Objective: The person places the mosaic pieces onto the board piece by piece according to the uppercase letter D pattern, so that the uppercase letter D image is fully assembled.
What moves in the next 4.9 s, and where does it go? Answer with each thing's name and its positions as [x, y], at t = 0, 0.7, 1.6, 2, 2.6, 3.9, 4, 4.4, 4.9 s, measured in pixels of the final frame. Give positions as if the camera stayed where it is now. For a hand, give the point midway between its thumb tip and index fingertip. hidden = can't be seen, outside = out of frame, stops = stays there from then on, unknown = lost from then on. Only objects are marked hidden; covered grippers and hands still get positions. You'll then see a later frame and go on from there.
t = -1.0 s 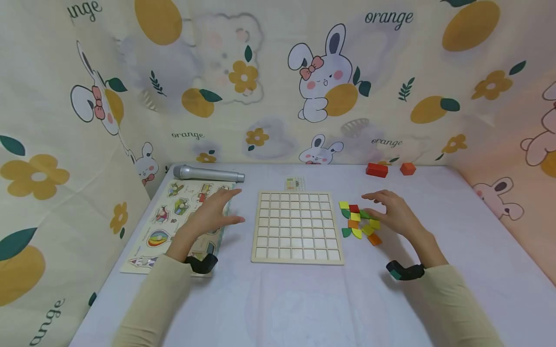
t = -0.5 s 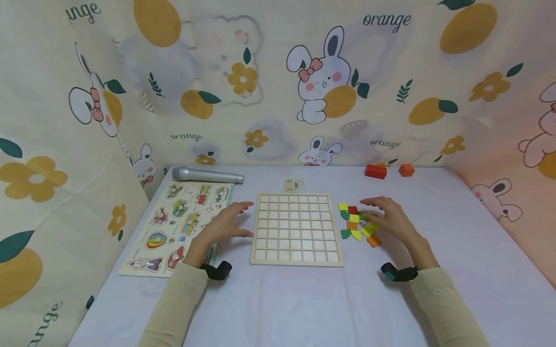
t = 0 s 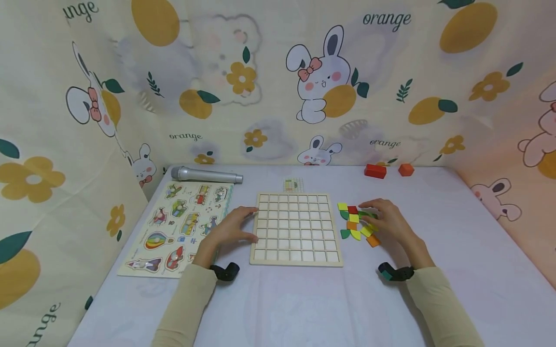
light green square tile: [363, 215] [363, 214] [308, 203] [283, 206] [273, 205] stops
right hand: [365, 213] [365, 215] [312, 204] [288, 204] [277, 207] [302, 203] [309, 205] [354, 211] [379, 216]

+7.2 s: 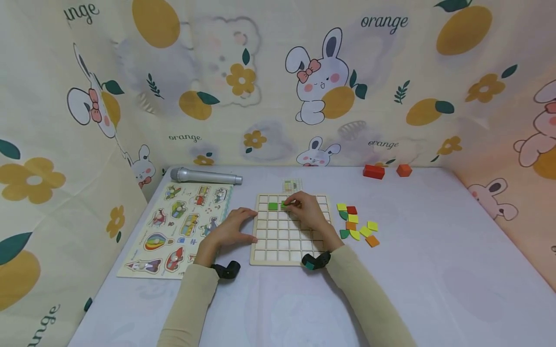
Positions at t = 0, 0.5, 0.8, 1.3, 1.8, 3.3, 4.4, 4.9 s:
yellow square tile: [341, 206] [341, 206] [341, 206] [341, 206] [341, 206] [298, 203] [292, 207] [293, 207]
right hand: [290, 206] [287, 208] [289, 207] [315, 204] [346, 205] [304, 203] [299, 208] [303, 204]

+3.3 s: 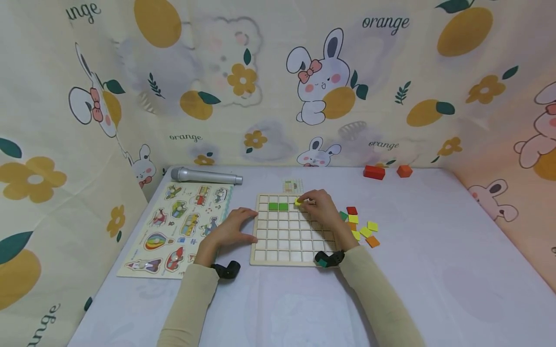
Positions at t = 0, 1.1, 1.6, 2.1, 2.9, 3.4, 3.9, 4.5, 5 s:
dark green quarter-circle tile: [344, 215] [344, 215] [344, 215] [343, 215] [342, 216] [339, 210] [310, 210] [303, 215] [304, 216]
right hand: [305, 203] [299, 208] [303, 204] [336, 205] [344, 214] [341, 211] [314, 212] [306, 215] [314, 211]

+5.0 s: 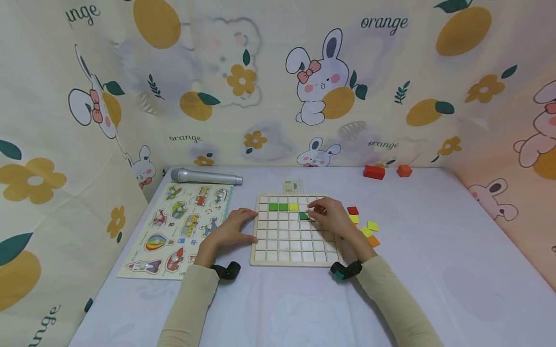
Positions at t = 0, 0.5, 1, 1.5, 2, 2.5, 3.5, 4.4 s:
red square tile: [353, 210] [353, 210] [351, 210] [351, 209] [319, 213] [304, 224] stops
right hand: [314, 211] [347, 205] [357, 212] [355, 210] [323, 215] [311, 226] [329, 217] [345, 234]

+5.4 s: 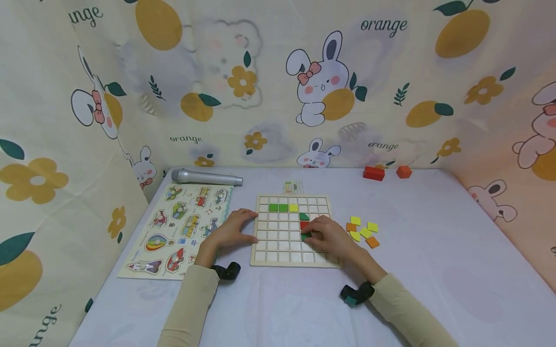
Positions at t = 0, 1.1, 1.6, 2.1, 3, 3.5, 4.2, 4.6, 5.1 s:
yellow quarter-circle tile: [355, 236] [355, 236] [354, 235] [354, 233] [354, 234] [335, 232] [295, 247] stops
right hand: [309, 237] [310, 235] [325, 228] [355, 233] [360, 237] [337, 234] [301, 248] [301, 248] [305, 243]

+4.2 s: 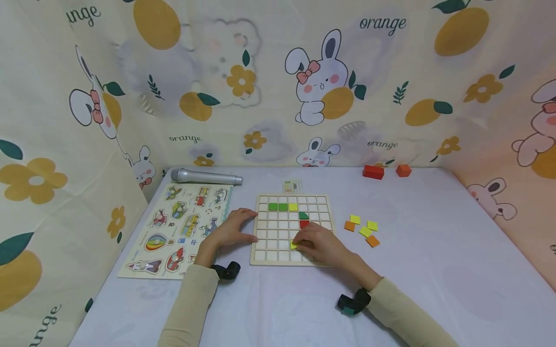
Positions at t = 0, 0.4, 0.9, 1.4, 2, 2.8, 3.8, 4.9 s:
orange square tile: [349, 226] [349, 226] [349, 226] [349, 225] [349, 225] [350, 226] [284, 245] [283, 244]
right hand: [300, 247] [301, 247] [305, 242] [332, 228] [351, 226] [352, 227] [287, 247] [304, 230]

